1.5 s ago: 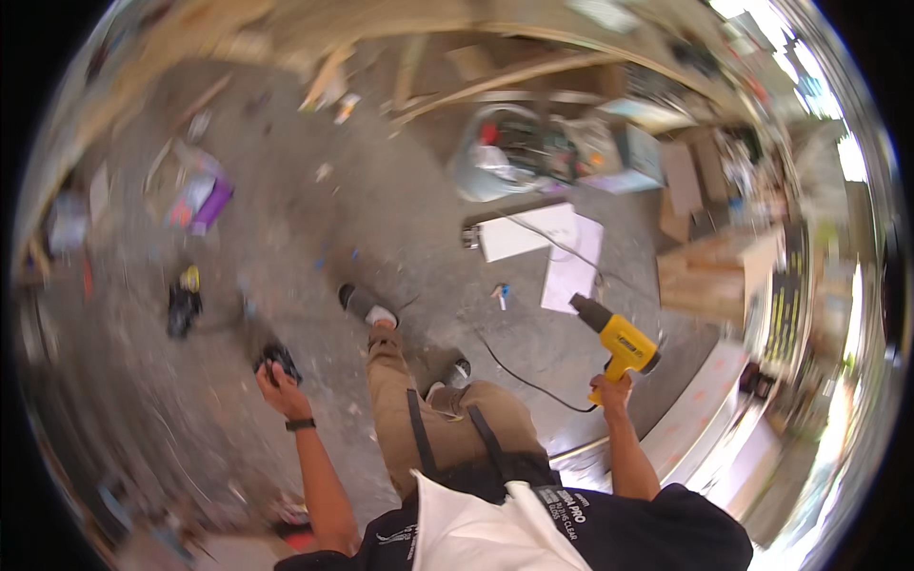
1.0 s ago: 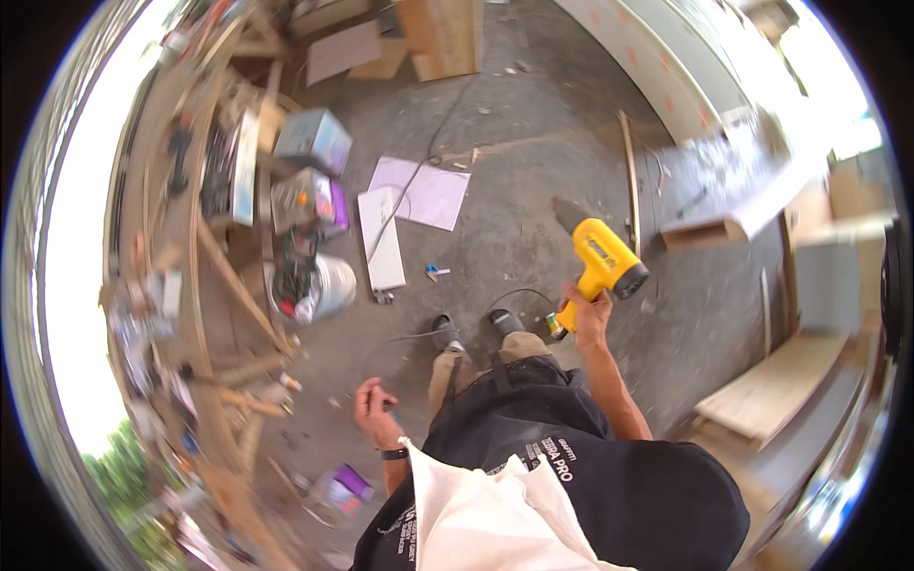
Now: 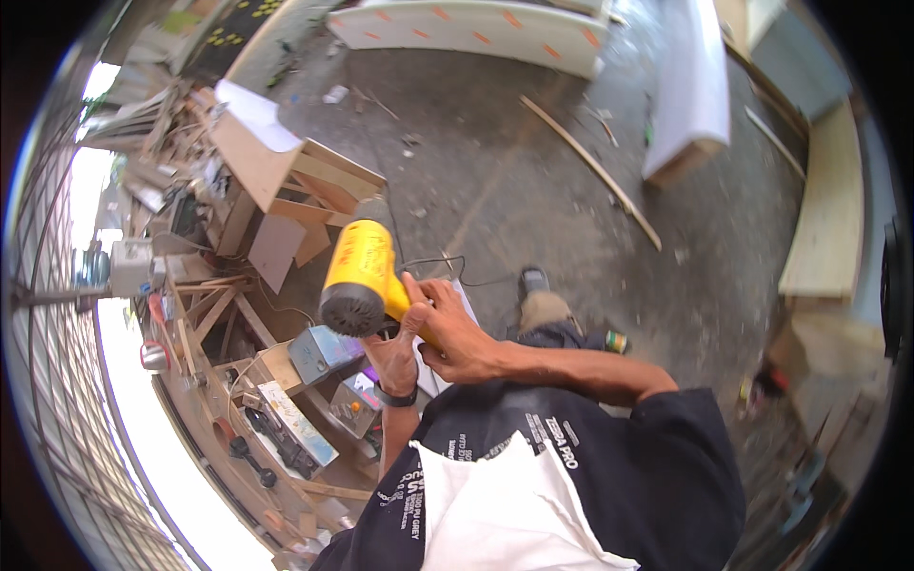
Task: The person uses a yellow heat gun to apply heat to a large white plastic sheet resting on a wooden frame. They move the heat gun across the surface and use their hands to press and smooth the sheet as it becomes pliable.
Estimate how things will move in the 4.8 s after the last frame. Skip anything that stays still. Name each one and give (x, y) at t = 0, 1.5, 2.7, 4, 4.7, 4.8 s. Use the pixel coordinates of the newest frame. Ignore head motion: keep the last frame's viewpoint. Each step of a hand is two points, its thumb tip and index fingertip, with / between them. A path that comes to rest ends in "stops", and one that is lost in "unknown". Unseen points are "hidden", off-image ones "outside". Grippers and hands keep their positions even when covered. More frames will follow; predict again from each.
yellow heat gun: (364, 271) (240, 74) (188, 46) outside outside outside
small crumpled white cloth: hidden (257, 43) (287, 24) hidden outside outside
left hand: (414, 306)/(387, 283) (247, 66)/(247, 70) (184, 46)/(184, 48) outside outside outside
right hand: (424, 350)/(404, 280) (344, 52)/(350, 51) (315, 35)/(323, 32) outside outside outside

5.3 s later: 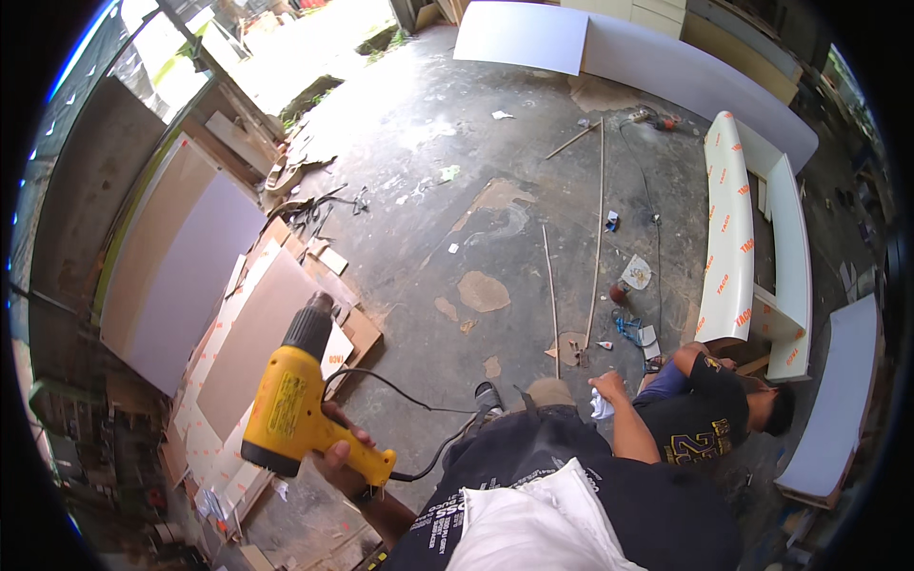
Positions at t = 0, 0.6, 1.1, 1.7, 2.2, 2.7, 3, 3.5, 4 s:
yellow heat gun: (291, 405) (470, 65) (512, 30) (545, 3) (558, 50) (568, 68) (568, 68) (567, 66) (558, 53)
small crumpled white cloth: (601, 404) (518, 35) (600, 57) (635, 70) (640, 108) hidden hidden hidden (633, 106)
left hand: (341, 444)/(324, 405) (464, 83)/(480, 81) (498, 34)/(519, 38) (546, 8)/(549, 10) (563, 54)/(564, 56) (576, 71)/(577, 74) (575, 71)/(576, 74) (574, 68)/(574, 72) (568, 57)/(566, 58)
right hand: (590, 381)/(598, 386) (507, 111)/(512, 87) (535, 53)/(537, 50) (640, 72)/(642, 77) (639, 114)/(642, 117) (638, 123)/(639, 125) (639, 124)/(642, 126) (639, 125)/(639, 127) (632, 110)/(636, 112)

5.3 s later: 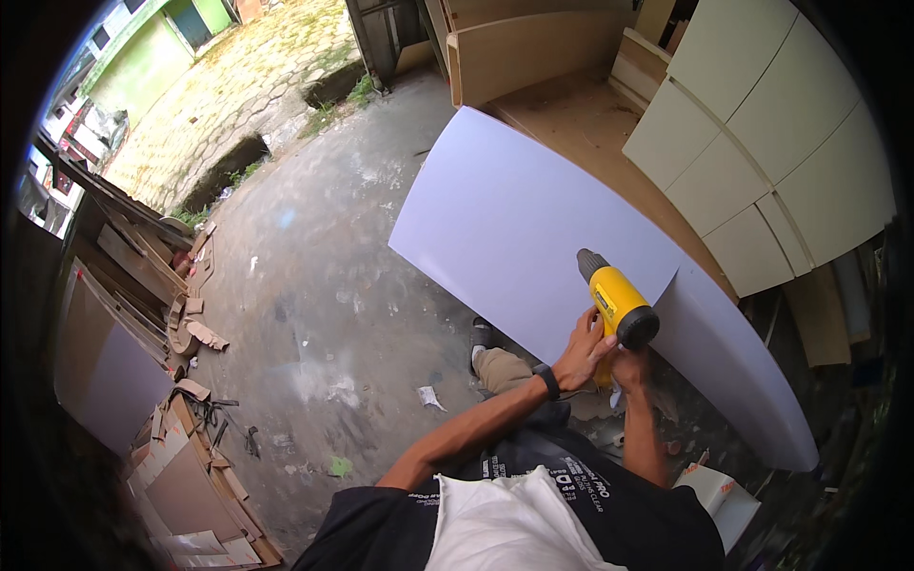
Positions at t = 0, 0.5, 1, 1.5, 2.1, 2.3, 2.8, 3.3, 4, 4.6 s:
yellow heat gun: (615, 300) (603, 220) (568, 156) (498, 106) (474, 84) (483, 87) (532, 110) (595, 149) (658, 209) (707, 238)
small crumpled white cloth: (617, 400) (573, 285) (536, 210) (478, 154) (468, 130) (476, 135) (517, 162) (577, 201) (634, 260) (681, 288)
left hand: (611, 337)/(612, 311) (403, 242)/(406, 253) (346, 327)/(346, 336) (331, 208)/(335, 215) (339, 258)/(341, 261) (344, 243)/(346, 249) (346, 231)/(348, 237) (370, 241)/(371, 247) (377, 254)/(377, 261) (376, 238)/(376, 246)
right hand: (605, 337)/(615, 320) (590, 234)/(588, 237) (556, 162)/(557, 169) (488, 109)/(490, 119) (463, 89)/(471, 101) (471, 91)/(482, 107) (521, 115)/(525, 129) (582, 148)/(587, 168) (648, 211)/(649, 228) (697, 237)/(696, 253)

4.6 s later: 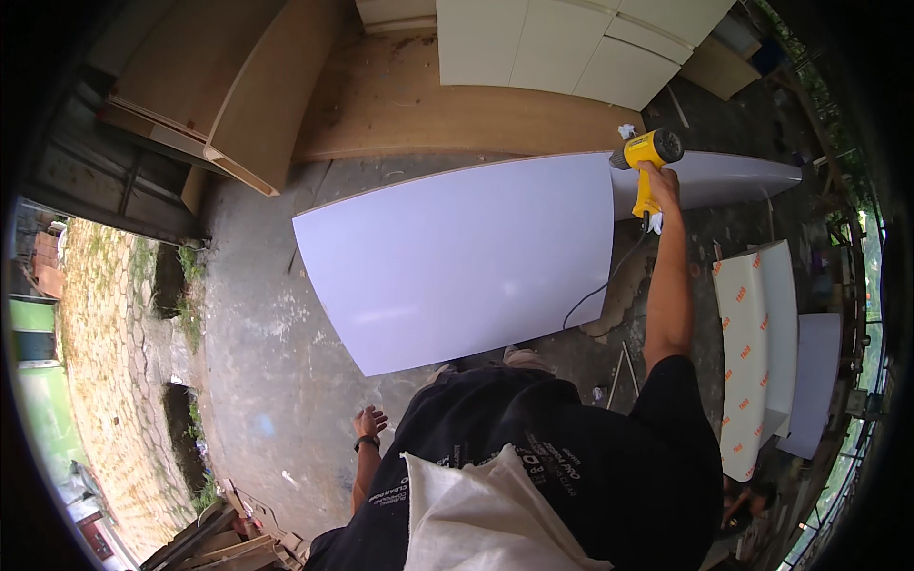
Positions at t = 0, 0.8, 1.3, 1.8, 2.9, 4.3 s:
yellow heat gun: (646, 154) (647, 144) (649, 146) (656, 149) (601, 161) (631, 192)
small crumpled white cloth: (656, 223) (670, 203) (673, 206) (677, 210) (612, 223) (607, 249)
left hand: (368, 405)/(373, 406) (453, 401)/(454, 403) (470, 384)/(468, 384) (471, 383)/(471, 384) (467, 401)/(467, 406) (457, 397)/(457, 402)
right hand: (639, 163)/(642, 173) (645, 155)/(647, 160) (649, 156)/(648, 161) (654, 163)/(656, 167) (598, 169)/(601, 179) (620, 193)/(620, 207)

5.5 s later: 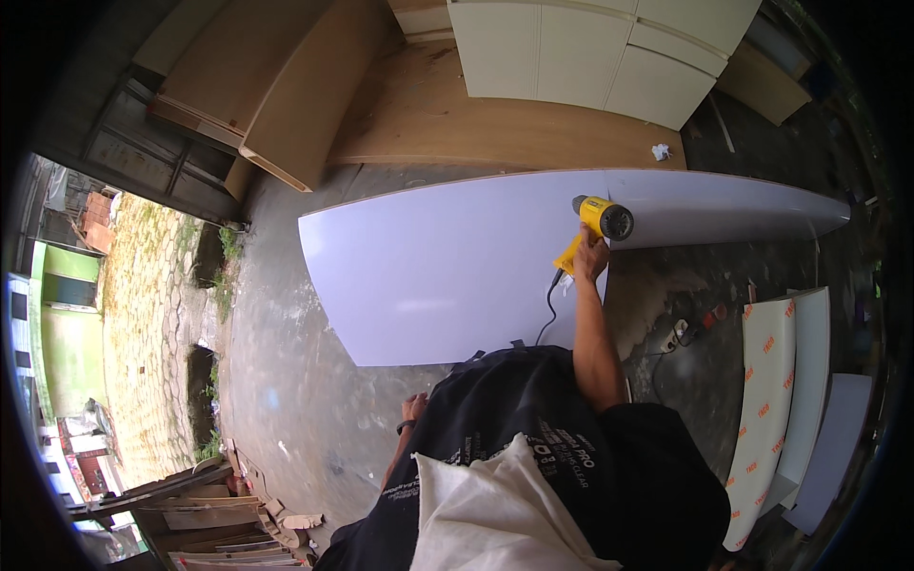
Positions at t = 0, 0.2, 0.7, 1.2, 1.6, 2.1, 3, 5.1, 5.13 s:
yellow heat gun: (597, 218) (543, 213) (489, 216) (407, 213) (334, 218) (306, 224) (365, 219) (400, 206) (402, 204)
small crumpled white cloth: (566, 283) (535, 288) (492, 292) (421, 285) (360, 281) (337, 281) (373, 287) (406, 279) (408, 278)
left hand: (422, 392)/(424, 395) (424, 383)/(427, 383) (418, 430)/(421, 433) (345, 396)/(352, 397) (332, 399)/(339, 400) (353, 408)/(360, 411) (337, 396)/(341, 395) (328, 371)/(333, 373) (327, 371)/(331, 373)
right hand: (584, 222)/(588, 233) (530, 223)/(537, 231) (477, 227)/(490, 235) (396, 224)/(412, 234) (326, 231)/(345, 239) (299, 239)/(320, 242) (350, 232)/(373, 240) (385, 220)/(406, 229) (387, 218)/(408, 227)

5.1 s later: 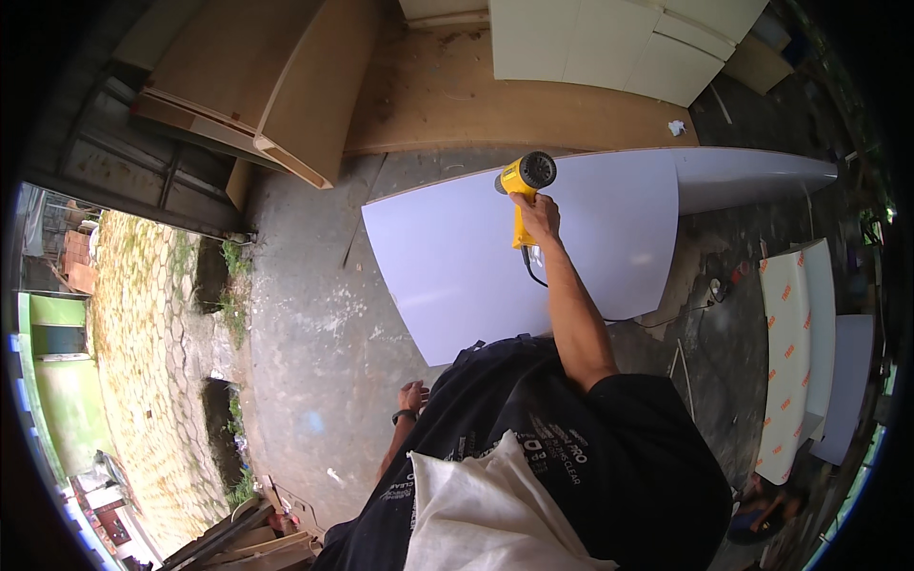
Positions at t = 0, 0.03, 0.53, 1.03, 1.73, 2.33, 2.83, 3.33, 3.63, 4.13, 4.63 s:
yellow heat gun: (523, 180) (526, 178) (590, 169) (667, 168) (687, 155) (585, 156) (601, 161) (538, 168) (461, 181) (378, 206) (435, 198)
small crumpled white cloth: (537, 257) (539, 256) (605, 239) (666, 229) (678, 208) (613, 226) (623, 227) (569, 232) (504, 241) (435, 256) (489, 255)
left hand: (421, 380)/(422, 381) (419, 380)/(421, 381) (463, 381)/(463, 381) (505, 374)/(503, 375) (507, 390)/(503, 394) (521, 384)/(520, 386) (523, 397)/(523, 397) (480, 395)/(483, 396) (445, 406)/(450, 406) (443, 414)/(449, 415) (435, 392)/(440, 393)
right hand: (511, 194)/(525, 204) (514, 192)/(528, 203) (583, 180)/(590, 191) (660, 172)/(661, 186) (684, 156)/(682, 170) (587, 168)/(588, 179) (598, 169)/(603, 181) (535, 177)/(544, 188) (455, 192)/(473, 202) (377, 223)/(396, 225) (432, 216)/(450, 219)

